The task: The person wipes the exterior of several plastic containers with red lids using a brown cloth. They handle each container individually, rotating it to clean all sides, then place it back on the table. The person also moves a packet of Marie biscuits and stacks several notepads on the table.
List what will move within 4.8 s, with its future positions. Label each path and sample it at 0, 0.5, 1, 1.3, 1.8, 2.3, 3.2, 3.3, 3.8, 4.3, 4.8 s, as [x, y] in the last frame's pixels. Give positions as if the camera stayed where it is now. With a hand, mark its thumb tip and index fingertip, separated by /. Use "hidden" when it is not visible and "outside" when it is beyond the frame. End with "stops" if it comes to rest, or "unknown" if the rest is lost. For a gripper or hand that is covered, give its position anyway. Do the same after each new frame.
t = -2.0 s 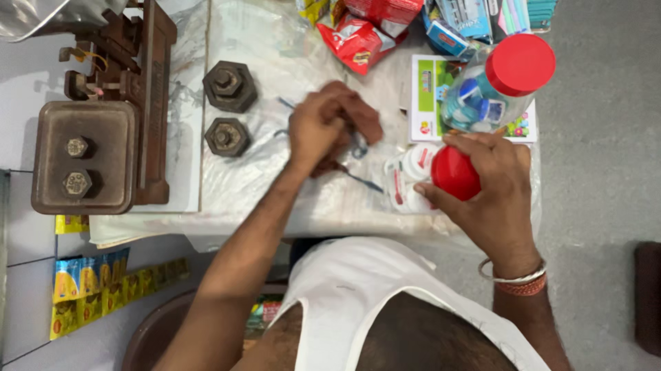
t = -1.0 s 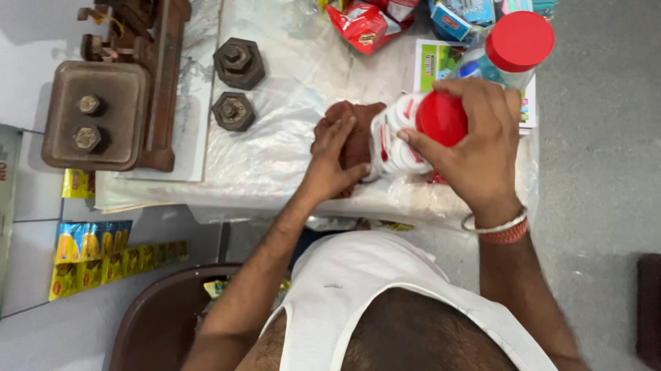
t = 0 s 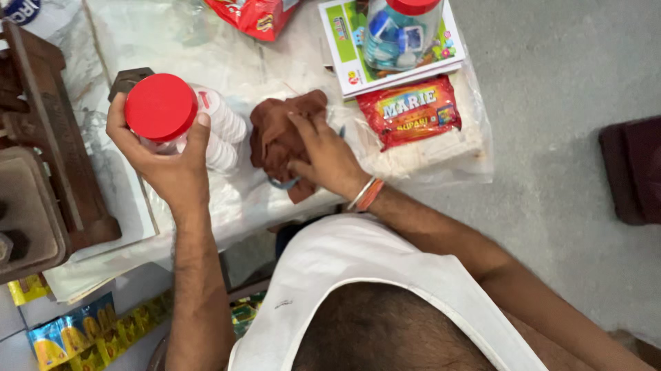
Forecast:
red-lidded clear jar of white tubs: [186, 122] [254, 99] [275, 111] [252, 81] [270, 83] [246, 61] [245, 45] [253, 47] [262, 35] [250, 45] [223, 26]
brown cloth: [284, 139] [312, 92] [290, 90] [296, 100] [302, 77] [304, 113] [314, 107] [314, 107] [335, 97] [329, 104] [291, 96]
left hand: [204, 119]/[129, 103] [290, 118]/[199, 63] [306, 119]/[199, 59] [300, 109]/[179, 44] [315, 94]/[184, 25] [278, 68]/[182, 22] [271, 43]/outside [273, 50]/outside [293, 46]/[226, 14] [286, 79]/[209, 4] [242, 35]/outside
right hand: [293, 167]/[293, 116] [327, 106]/[315, 68] [271, 53]/[266, 29] [296, 108]/[281, 69] [260, 15]/[269, 2] [316, 87]/[314, 47] [295, 104]/[323, 38] [316, 60]/[326, 26] [343, 48]/[351, 9] outside [272, 128]/[277, 18]

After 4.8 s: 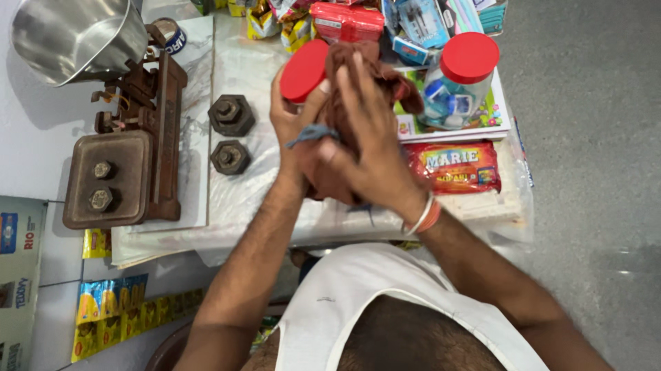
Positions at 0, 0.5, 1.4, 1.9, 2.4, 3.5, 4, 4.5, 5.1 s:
red-lidded clear jar of white tubs: [312, 78] [338, 95] [326, 89] [315, 65] [321, 46] [271, 32] [283, 44] [302, 47] [291, 41]
brown cloth: [346, 122] [377, 159] [372, 147] [342, 127] [363, 127] [305, 98] [325, 107] [337, 110] [318, 105]
left hand: [323, 84]/[300, 58] [336, 115]/[319, 58] [348, 115]/[317, 56] [327, 83]/[292, 35] [325, 74]/outside [284, 12]/outside [288, 11]/[281, 10] [290, 23]/[288, 17] [266, 12]/[261, 12]
right hand: [328, 141]/[347, 74] [406, 80]/[388, 56] [365, 36]/[336, 28] [341, 98]/[363, 36] [385, 34]/[363, 29] [320, 23]/[318, 8] [322, 19]/[326, 9] [361, 28]/[359, 16] [339, 40]/[355, 14]

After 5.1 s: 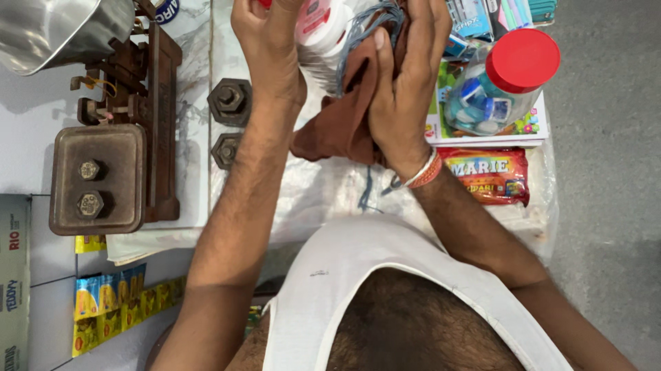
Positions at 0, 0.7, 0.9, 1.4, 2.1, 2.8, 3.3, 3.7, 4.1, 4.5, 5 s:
red-lidded clear jar of white tubs: [322, 26] [354, 34] [348, 29] [347, 37] [340, 32] [337, 30] [360, 31] [357, 25] [324, 21] [341, 26] [343, 25]
brown cloth: [349, 108] [382, 115] [368, 114] [379, 114] [370, 121] [370, 122] [393, 138] [386, 115] [384, 77] [372, 129] [380, 126]
left hand: outside [351, 5]/outside outside [380, 30]/outside [352, 32]/outside [309, 6]/outside [333, 18]/outside [351, 25]/outside [289, 5]/outside [298, 14]/outside [340, 36]/outside
right hand: [384, 31]/outside [433, 10]/[422, 25] [418, 27]/[419, 5] [403, 7]/outside outside [397, 72]/[415, 17] [457, 30]/[428, 7] [384, 58]/outside [331, 96]/[368, 20] [419, 40]/outside [444, 40]/[405, 17]

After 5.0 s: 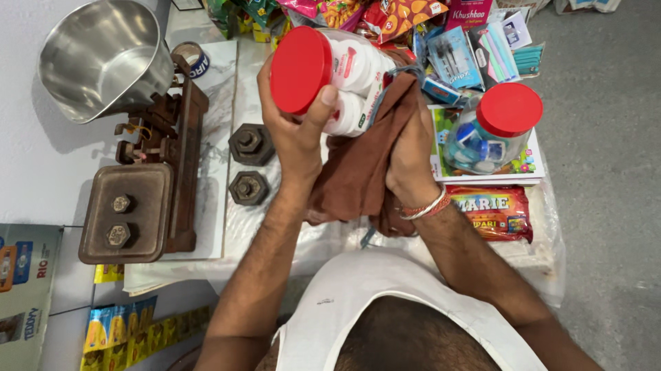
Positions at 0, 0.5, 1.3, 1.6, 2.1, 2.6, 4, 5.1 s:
red-lidded clear jar of white tubs: [333, 82] [342, 80] [340, 77] [332, 80] [341, 95] [354, 116] [365, 81] [356, 83]
brown cloth: [370, 160] [370, 167] [368, 160] [397, 119] [397, 143] [403, 177] [400, 158] [397, 155]
left hand: [329, 91]/[287, 56] [323, 114]/[285, 47] [306, 86]/[281, 49] [348, 95]/[292, 57] [364, 109]/[317, 57] [341, 111]/[311, 48] [348, 89]/[306, 45] [330, 103]/[298, 43]
right hand: [416, 89]/[384, 73] [426, 81]/[379, 71] [395, 87]/[391, 76] [351, 123]/[376, 69] [378, 92]/[374, 43] [418, 85]/[384, 83] [445, 67]/[402, 62] [448, 71]/[386, 65]

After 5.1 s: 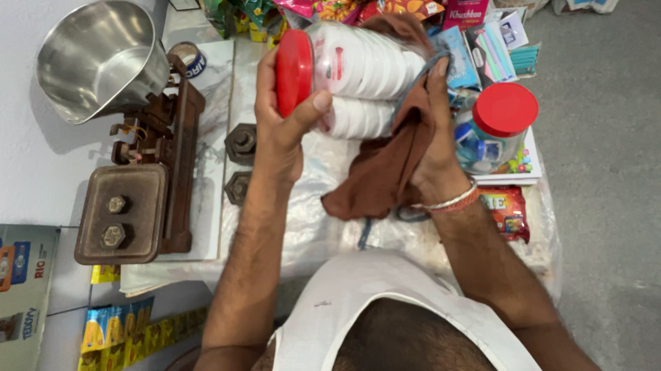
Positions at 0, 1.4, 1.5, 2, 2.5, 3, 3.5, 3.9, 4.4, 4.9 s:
red-lidded clear jar of white tubs: [351, 80] [334, 86] [325, 84] [357, 112] [346, 95] [369, 95] [363, 100] [360, 88] [341, 77] [333, 68]
brown cloth: [393, 153] [393, 112] [400, 102] [391, 174] [387, 161] [394, 167] [395, 182] [393, 162] [397, 97] [402, 90]
left hand: [324, 101]/[294, 41] [309, 84]/[301, 65] [319, 87]/[295, 63] [380, 132]/[340, 68] [355, 109]/[322, 57] [376, 108]/[328, 67] [372, 127]/[338, 57] [351, 97]/[338, 68] [360, 94]/[327, 43] [336, 74]/[320, 41]
right hand: [443, 68]/[382, 63] [396, 116]/[401, 69] [371, 120]/[381, 70] [398, 61]/[364, 54] [402, 94]/[398, 62] [447, 78]/[426, 100] [424, 77]/[404, 66] [407, 96]/[416, 71] [355, 96]/[374, 27] [349, 118]/[376, 56]

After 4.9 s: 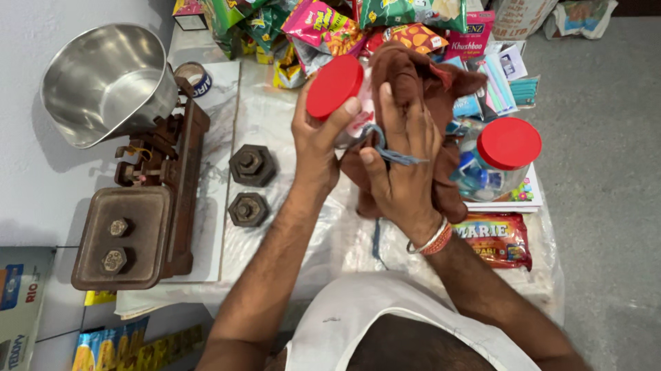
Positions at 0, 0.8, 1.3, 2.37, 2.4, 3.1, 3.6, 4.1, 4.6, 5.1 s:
red-lidded clear jar of white tubs: [344, 99] [350, 98] [352, 115] [365, 140] [364, 141] [343, 157] [336, 154] [300, 186] [251, 246] [241, 245]
brown cloth: [413, 124] [389, 177] [408, 140] [399, 220] [400, 222] [386, 213] [383, 212] [372, 199] [377, 203] [381, 201]
left hand: [348, 105]/[331, 72] [341, 107]/[311, 78] [376, 133]/[335, 80] [348, 153]/[322, 89] [351, 156]/[323, 91] [347, 158]/[311, 132] [340, 165]/[295, 125] [301, 208]/[260, 160] [228, 266]/[249, 210] [211, 275]/[240, 220]
right hand: [361, 150]/[388, 90] [410, 111]/[417, 80] [393, 120]/[389, 65] [475, 116]/[404, 93] [474, 117]/[402, 96] [417, 136]/[406, 159] [400, 127]/[393, 121] [376, 141]/[369, 133] [376, 148]/[372, 142] [392, 143]/[388, 141]

